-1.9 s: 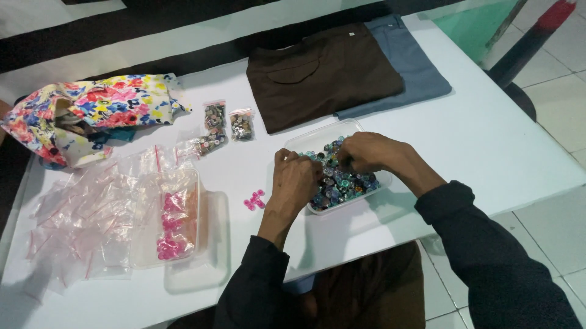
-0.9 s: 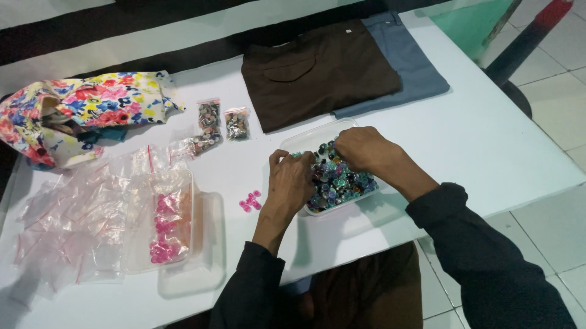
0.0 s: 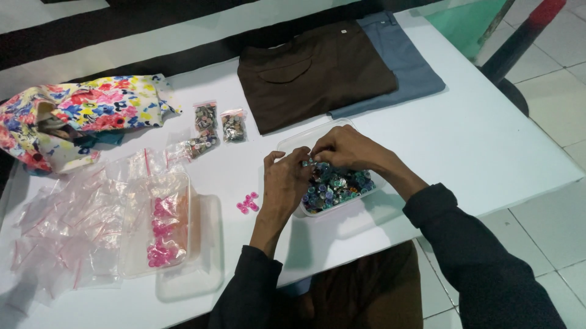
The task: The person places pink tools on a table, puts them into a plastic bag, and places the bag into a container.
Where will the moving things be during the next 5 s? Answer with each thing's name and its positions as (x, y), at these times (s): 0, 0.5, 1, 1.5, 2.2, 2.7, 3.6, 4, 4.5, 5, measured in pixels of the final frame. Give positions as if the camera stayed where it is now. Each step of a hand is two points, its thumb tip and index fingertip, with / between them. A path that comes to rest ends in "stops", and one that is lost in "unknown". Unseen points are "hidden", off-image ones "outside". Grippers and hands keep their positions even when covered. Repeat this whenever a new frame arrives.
small pink buttons: (248, 203) (248, 203) (248, 203) (248, 203) (248, 203) (248, 203) (255, 206) (254, 211) (252, 214) (247, 216)
left hand: (310, 169)/(309, 154) (302, 161)/(306, 151) (299, 159)/(299, 151) (299, 159)/(299, 151) (301, 161)/(301, 152) (304, 163)/(304, 155) (256, 220)/(249, 216) (253, 222)/(243, 212) (255, 224)/(248, 214) (192, 304)/(190, 280)
right hand: (317, 156)/(310, 157) (312, 158)/(306, 156) (325, 173)/(318, 177) (343, 154)/(339, 163) (334, 160)/(329, 157) (322, 158)/(316, 145) (260, 219)/(261, 214) (262, 220)/(267, 195) (257, 225)/(258, 202) (227, 281)/(222, 268)

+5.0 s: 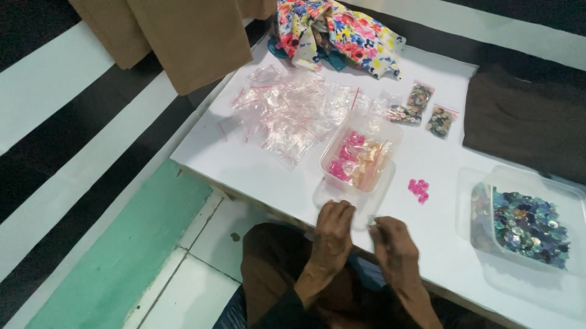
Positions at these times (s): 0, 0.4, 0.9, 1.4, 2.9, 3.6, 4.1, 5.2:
small clear zip bag: hidden hidden (295, 159) (287, 170) (395, 227) (424, 215) (419, 220) (428, 221)
left hand: (341, 225)/(355, 207) (283, 174)/(276, 156) (290, 179)/(293, 167) (286, 173)/(282, 164) (385, 212)/(412, 212) (419, 220)/(400, 205) (431, 223)/(429, 222) (428, 222)/(437, 214)
right hand: (374, 232)/(379, 219) (292, 181)/(290, 158) (296, 180)/(294, 176) (300, 180)/(288, 171) (402, 230)/(402, 218) (434, 228)/(434, 228) (435, 234)/(428, 226) (441, 238)/(434, 233)

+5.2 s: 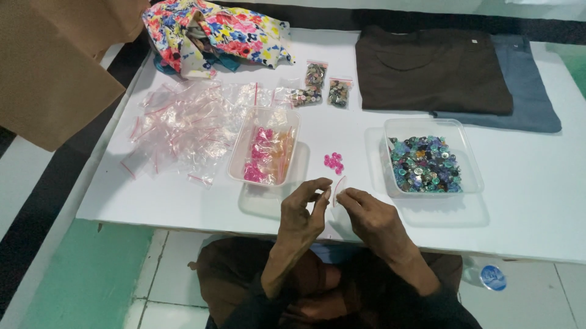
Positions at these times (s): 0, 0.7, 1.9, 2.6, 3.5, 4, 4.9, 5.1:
small clear zip bag: (330, 190) (332, 195) (335, 199) (321, 172) (328, 176) stops
left hand: (327, 192)/(332, 181) (323, 217)/(339, 204) (328, 209)/(335, 205) (313, 172)/(310, 169) (321, 167)/(320, 163) stops
right hand: (346, 201)/(338, 200) (357, 204)/(345, 204) (350, 208)/(342, 205) (343, 159)/(338, 144) (339, 159)/(342, 154) (336, 155)/(333, 147) (350, 159)/(349, 153) (350, 159)/(348, 154)

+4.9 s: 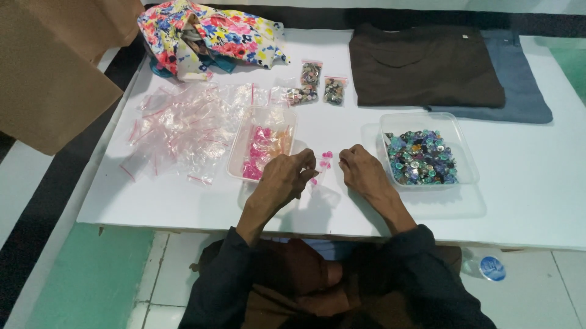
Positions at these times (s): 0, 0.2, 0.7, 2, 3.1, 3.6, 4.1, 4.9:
small pink buttons: (325, 162) (325, 162) (320, 160) (316, 179) (315, 181) (321, 181) (323, 185) (325, 196)
left hand: (314, 172)/(312, 169) (311, 173)/(310, 170) (312, 172)/(310, 169) (310, 174)/(310, 171) (311, 175)/(310, 172) (317, 177)/(315, 170) (324, 174)/(321, 172) (328, 178)/(327, 177)
right hand: (342, 163)/(342, 157) (342, 163)/(341, 159) (320, 160)/(314, 149) (330, 155)/(327, 146) (324, 163)/(321, 153) (327, 173)/(326, 153) (327, 175)/(327, 165) (331, 176)/(328, 177)

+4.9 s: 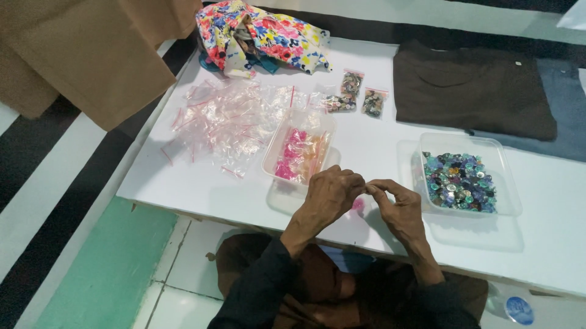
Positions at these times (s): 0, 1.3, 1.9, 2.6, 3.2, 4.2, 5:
small pink buttons: (358, 205) (305, 147) (305, 141) (305, 134) (306, 133) hidden (311, 160)
small clear zip bag: (360, 197) (324, 141) (319, 145) (315, 137) (315, 137) hidden (318, 164)
left hand: (363, 188)/(362, 186) (306, 143)/(305, 128) (299, 145)/(304, 136) (297, 148)/(298, 145) (301, 148)/(301, 142) (351, 146)/(349, 136) (451, 171)/(457, 173)
right hand: (368, 186)/(364, 186) (351, 148)/(349, 149) (320, 168)/(314, 168) (310, 157)/(312, 156) (319, 157)/(311, 151) (420, 168)/(413, 159) (487, 175)/(481, 172)

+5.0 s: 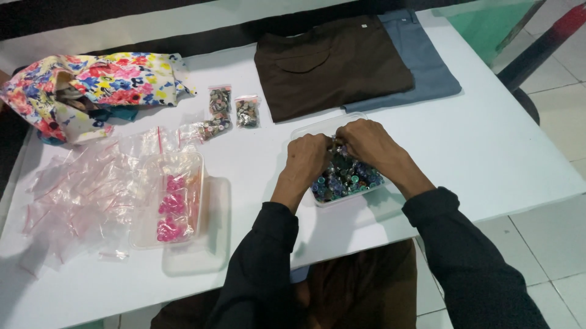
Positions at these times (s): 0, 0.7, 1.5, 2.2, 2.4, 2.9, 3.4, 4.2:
left hand: (320, 151)/(326, 151) (309, 135)/(317, 133) (310, 134)/(321, 130) (314, 149)/(317, 149) (310, 150)/(313, 151) (316, 150)/(320, 147) (312, 142)/(318, 138) (327, 137)/(335, 128)
right hand: (351, 142)/(346, 141) (339, 152)/(335, 151) (340, 162)/(335, 160) (338, 149)/(335, 146) (334, 151)/(333, 150) (341, 139)/(335, 136) (335, 129)/(331, 129) (337, 124)/(331, 133)

